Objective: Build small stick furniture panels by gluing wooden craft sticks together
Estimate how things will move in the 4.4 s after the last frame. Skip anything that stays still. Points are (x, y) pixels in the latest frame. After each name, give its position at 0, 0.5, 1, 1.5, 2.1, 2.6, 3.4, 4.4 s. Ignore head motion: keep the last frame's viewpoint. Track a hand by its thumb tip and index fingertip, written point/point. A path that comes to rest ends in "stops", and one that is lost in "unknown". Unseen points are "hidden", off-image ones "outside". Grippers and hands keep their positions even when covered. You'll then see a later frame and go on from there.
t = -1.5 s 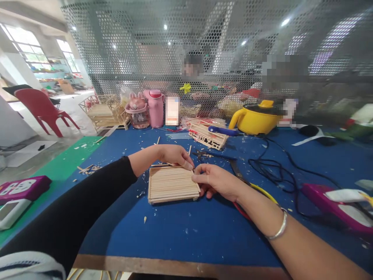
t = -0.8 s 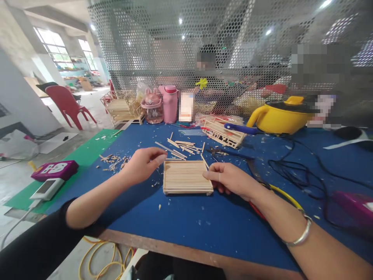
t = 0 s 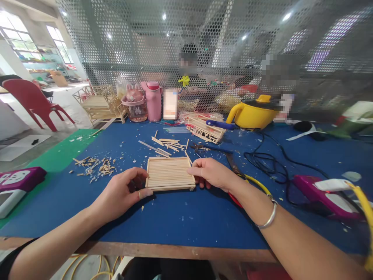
left hand: (152, 189)/(148, 179) (184, 155)/(191, 155) (187, 158)/(191, 161) (185, 155)/(190, 154) (150, 187)/(153, 156) (147, 184)/(150, 152) (200, 192)/(197, 147) (200, 192)/(196, 148)
right hand: (186, 172)/(194, 176) (186, 170)/(194, 175) (186, 171)/(194, 176) (186, 171)/(194, 176) (186, 169)/(193, 176) (184, 169)/(191, 176) (185, 172)/(192, 177) (191, 159)/(191, 163)

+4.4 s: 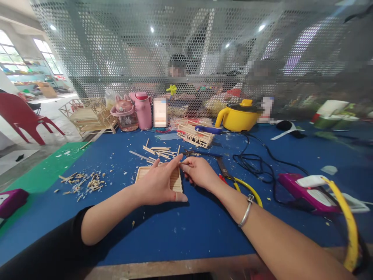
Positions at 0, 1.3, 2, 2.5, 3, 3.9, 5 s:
short wooden stick: (181, 177) (181, 180) (180, 177) (179, 178) (180, 177) (188, 169) (180, 175)
left hand: (189, 200)/(185, 155) (141, 204)/(142, 158) (145, 199)/(142, 157) (155, 194)/(156, 171) (181, 191)/(179, 192) (173, 196)/(176, 196) (186, 225)/(190, 202)
right hand: (181, 166)/(181, 171) (177, 173)/(182, 182) (175, 170)/(182, 178) (177, 171)/(182, 179) (178, 172)/(183, 180) (183, 164)/(186, 173) (175, 168)/(176, 161)

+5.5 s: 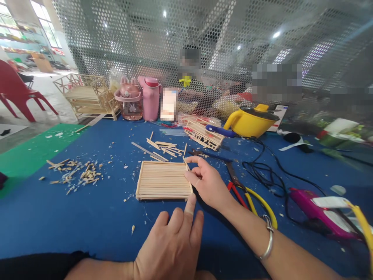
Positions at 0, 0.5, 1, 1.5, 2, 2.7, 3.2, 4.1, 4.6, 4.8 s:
wooden stick panel: (164, 180) (166, 180) (165, 179) (164, 180) (164, 180) (164, 180) (164, 181) (177, 209) stops
short wooden stick: (189, 177) (190, 177) (190, 179) (190, 178) (189, 177) (189, 171) (191, 181) (173, 175) stops
left hand: (201, 243)/(202, 211) (153, 172)/(157, 158) (202, 261)/(198, 229) (197, 261)/(189, 228) (201, 262)/(197, 213) (184, 159)/(185, 162) (186, 166)/(188, 169) (165, 165)/(166, 173) (166, 168)/(169, 172) (168, 172)/(167, 174)
right hand: (186, 171)/(184, 163) (185, 173)/(184, 160) (186, 172)/(184, 160) (186, 171)/(184, 161) (184, 172)/(183, 160) (184, 172)/(183, 158) (187, 166)/(187, 157) (186, 174)/(184, 177) (184, 172)/(183, 174) (185, 172)/(183, 174)

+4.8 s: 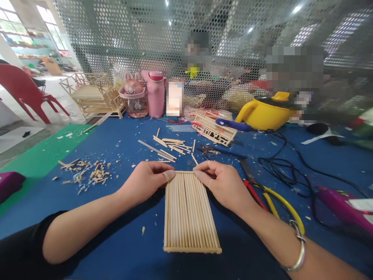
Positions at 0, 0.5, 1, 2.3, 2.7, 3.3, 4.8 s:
wooden stick panel: (189, 210) (188, 211) (188, 211) (186, 211) (188, 213) (183, 214) (184, 214)
right hand: (195, 171)/(193, 173) (204, 170)/(200, 173) (201, 171)/(198, 175) (210, 171)/(204, 169) (209, 191)/(198, 176) (208, 195)/(197, 178) (199, 178)/(197, 181)

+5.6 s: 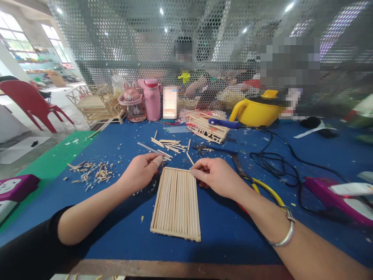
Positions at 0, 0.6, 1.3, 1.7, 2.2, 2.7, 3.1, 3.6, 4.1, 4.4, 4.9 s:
wooden stick panel: (177, 202) (178, 202) (179, 191) (179, 194) stops
short wooden stick: (177, 169) (154, 154) (159, 207) (161, 209) (162, 205) (163, 206) (162, 206) (161, 204) (161, 207) (160, 206) (158, 202)
blue hot glue gun: (225, 123) (225, 123) (222, 116) (213, 127) (193, 152) (194, 155) (194, 156) (193, 156) (196, 157) (198, 156) (201, 156)
left hand: (167, 159)/(170, 161) (152, 156)/(152, 165) (156, 205)/(151, 202) (147, 209)/(152, 205) (154, 201)/(159, 201) (155, 199)/(158, 200) (152, 200)/(158, 201) (151, 197)/(158, 201) (152, 201)/(161, 201) (152, 202)/(158, 203) (158, 197)/(157, 200)
right hand: (191, 171)/(191, 176) (224, 128)/(219, 119) (216, 121)/(219, 120) unknown

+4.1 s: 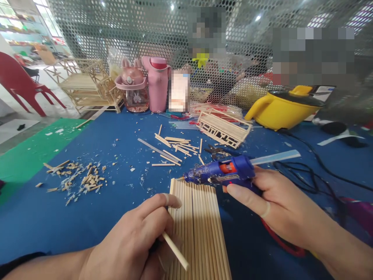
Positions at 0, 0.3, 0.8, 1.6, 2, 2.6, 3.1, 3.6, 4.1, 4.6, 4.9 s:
short wooden stick: (175, 250) (174, 249) (171, 243) (160, 251) (161, 245) (163, 243) (164, 244) (166, 243) stops
blue hot glue gun: (224, 173) (228, 171) (233, 172) (268, 174) (271, 173) (269, 172) (267, 166) (255, 171) (250, 169) (238, 170) (234, 169)
left hand: (160, 234)/(175, 241) (159, 237)/(171, 248) (168, 230)/(170, 242) (175, 236)/(153, 249) (174, 234)/(155, 248) (169, 234)/(155, 247) (168, 233)/(155, 247) (171, 233)/(160, 248) (168, 235)/(157, 250) stops
right hand: (227, 188)/(213, 175) (228, 184)/(213, 172) (236, 186)/(226, 184) (275, 189)/(271, 193) (276, 187)/(282, 200) (272, 184)/(283, 199) (269, 178)/(264, 183) (257, 183)/(254, 186) (251, 183)/(237, 175) (243, 184)/(232, 179) (237, 183)/(224, 177)

